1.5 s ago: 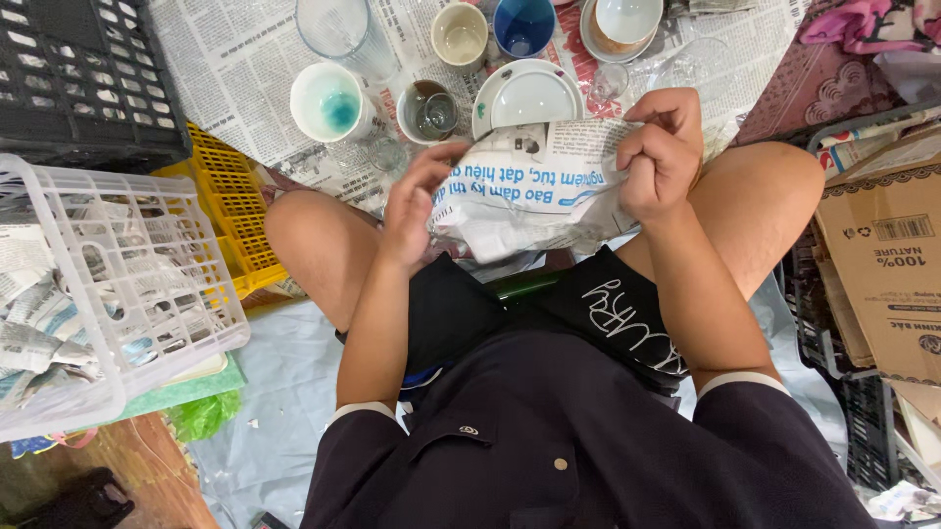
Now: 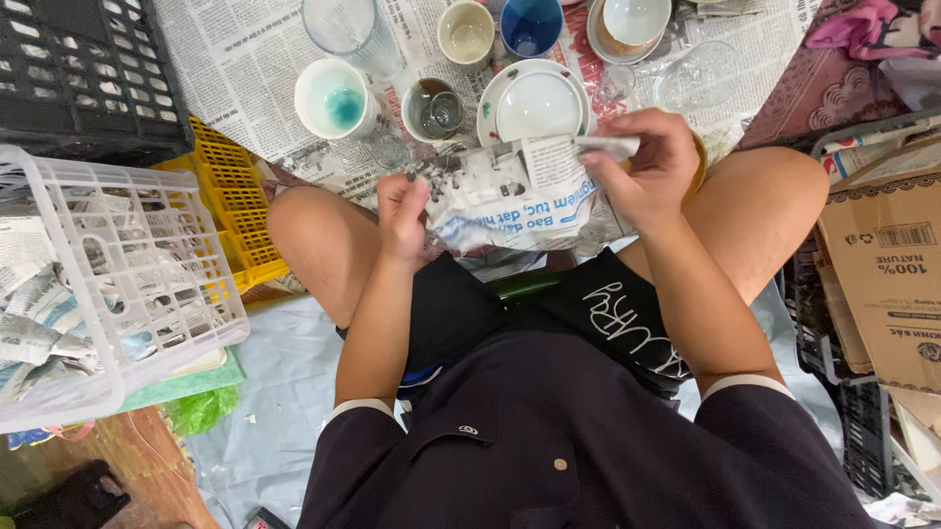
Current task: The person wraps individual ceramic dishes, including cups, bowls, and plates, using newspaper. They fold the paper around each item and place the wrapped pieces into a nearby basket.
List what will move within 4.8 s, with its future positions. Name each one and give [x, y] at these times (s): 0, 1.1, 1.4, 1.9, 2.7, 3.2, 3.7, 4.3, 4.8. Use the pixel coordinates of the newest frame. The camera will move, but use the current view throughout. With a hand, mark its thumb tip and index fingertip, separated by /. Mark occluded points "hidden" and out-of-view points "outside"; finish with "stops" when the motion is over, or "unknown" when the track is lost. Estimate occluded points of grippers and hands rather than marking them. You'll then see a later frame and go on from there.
newspaper sheet with blue headline: [512, 191] [509, 181] [505, 213] [523, 223] [503, 216] [500, 211] [504, 226] [505, 219] [507, 215]
left hand: [425, 177]/[430, 200] [402, 167]/[374, 162] [391, 212]/[431, 178] [500, 212]/[500, 201] [474, 186]/[474, 177] [466, 176]/[465, 192] [491, 190]/[490, 192] [467, 181]/[465, 169] [468, 177]/[470, 170]
right hand: [586, 154]/[625, 124] [599, 136]/[603, 137] [575, 166]/[583, 154] [549, 223]/[553, 165] [536, 207]/[551, 188] [541, 185]/[546, 171] [547, 203]/[535, 149] [548, 172]/[546, 165] [553, 160]/[554, 158]

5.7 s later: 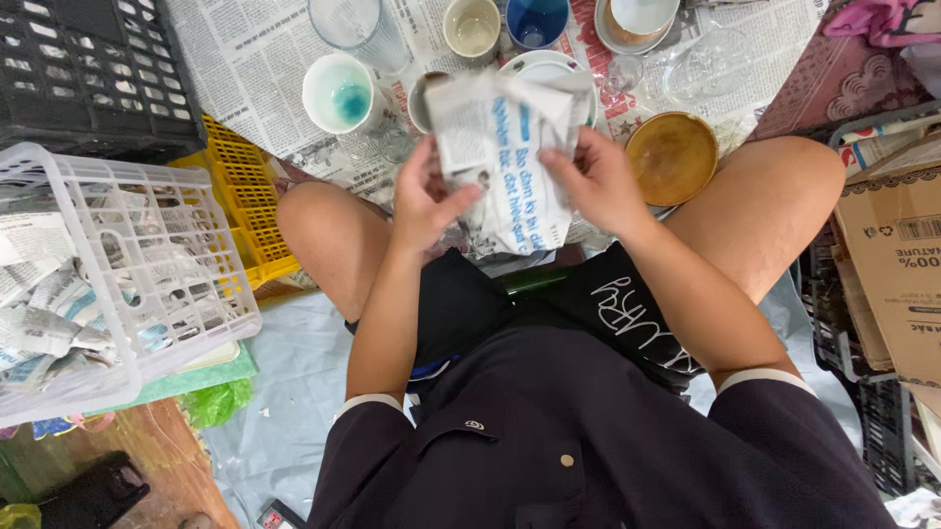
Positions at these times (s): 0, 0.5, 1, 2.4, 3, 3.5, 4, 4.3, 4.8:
newspaper sheet with blue headline: [504, 159] [518, 164] [520, 171] [509, 190] [515, 154] [531, 176] [521, 203] [521, 222] [551, 200]
left hand: [473, 191]/[452, 136] [493, 183]/[494, 169] [472, 182]/[473, 167] [454, 168]/[453, 154] [467, 167]/[472, 164] [474, 180]/[474, 176] [476, 174]/[455, 137] [511, 195]/[501, 183] [502, 204]/[483, 203]
right hand: [545, 158]/[542, 152] [560, 146]/[557, 134] [562, 154]/[554, 133] [549, 178]/[552, 104] [560, 139]/[562, 132] [557, 157]/[567, 131] [547, 173]/[546, 157] [540, 174]/[532, 166] [585, 132]/[575, 130]

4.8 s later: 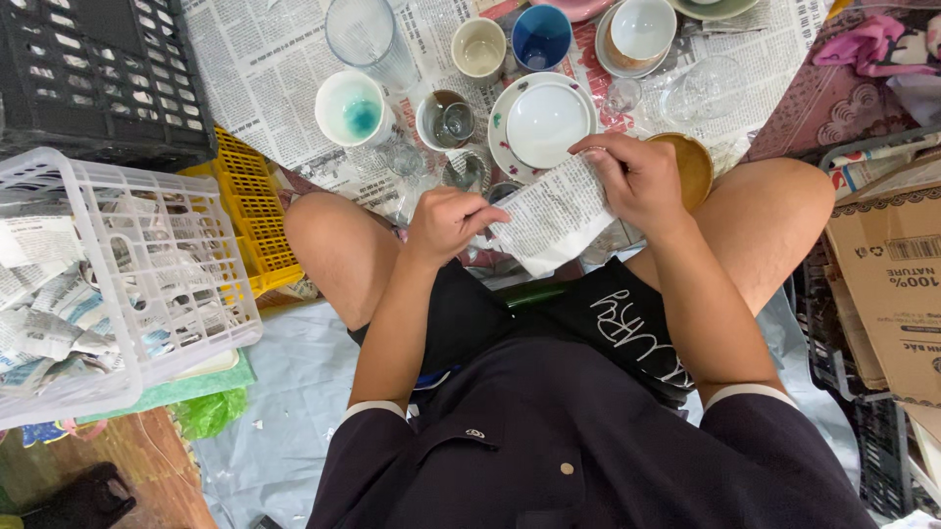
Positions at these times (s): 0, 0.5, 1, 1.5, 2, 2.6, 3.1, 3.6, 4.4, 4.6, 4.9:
newspaper sheet with blue headline: [554, 213] [537, 253] [527, 223] [505, 180] [514, 211] [515, 221] [524, 206] [538, 218] [515, 189] [518, 192] [520, 199]
left hand: [507, 217]/[489, 215] [524, 254]/[516, 233] [513, 219]/[505, 214] [491, 191]/[495, 185] [470, 197]/[486, 195] [504, 206]/[505, 188] [511, 199]/[509, 184] [522, 225]/[517, 212] [501, 194]/[503, 187] [500, 199]/[503, 181] [499, 201]/[500, 188]
right hand: [589, 149]/[579, 147] [543, 206]/[538, 199] [554, 196]/[564, 180] [541, 186]/[537, 190] [562, 184]/[537, 181] [561, 200]/[530, 200] [539, 183]/[543, 151] [545, 188]/[542, 174] [534, 196]/[534, 180] [540, 188]/[544, 166] [555, 189]/[533, 182]

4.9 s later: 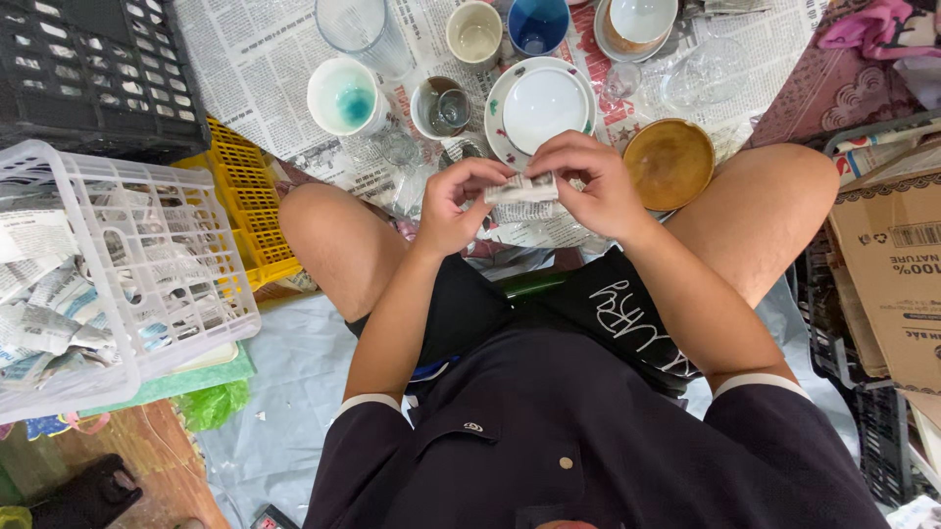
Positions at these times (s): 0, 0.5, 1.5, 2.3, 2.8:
right hand: [556, 181]/[534, 173] [543, 206]/[526, 192] [533, 180]/[524, 165] [531, 190]/[515, 173] [525, 186]/[515, 170]

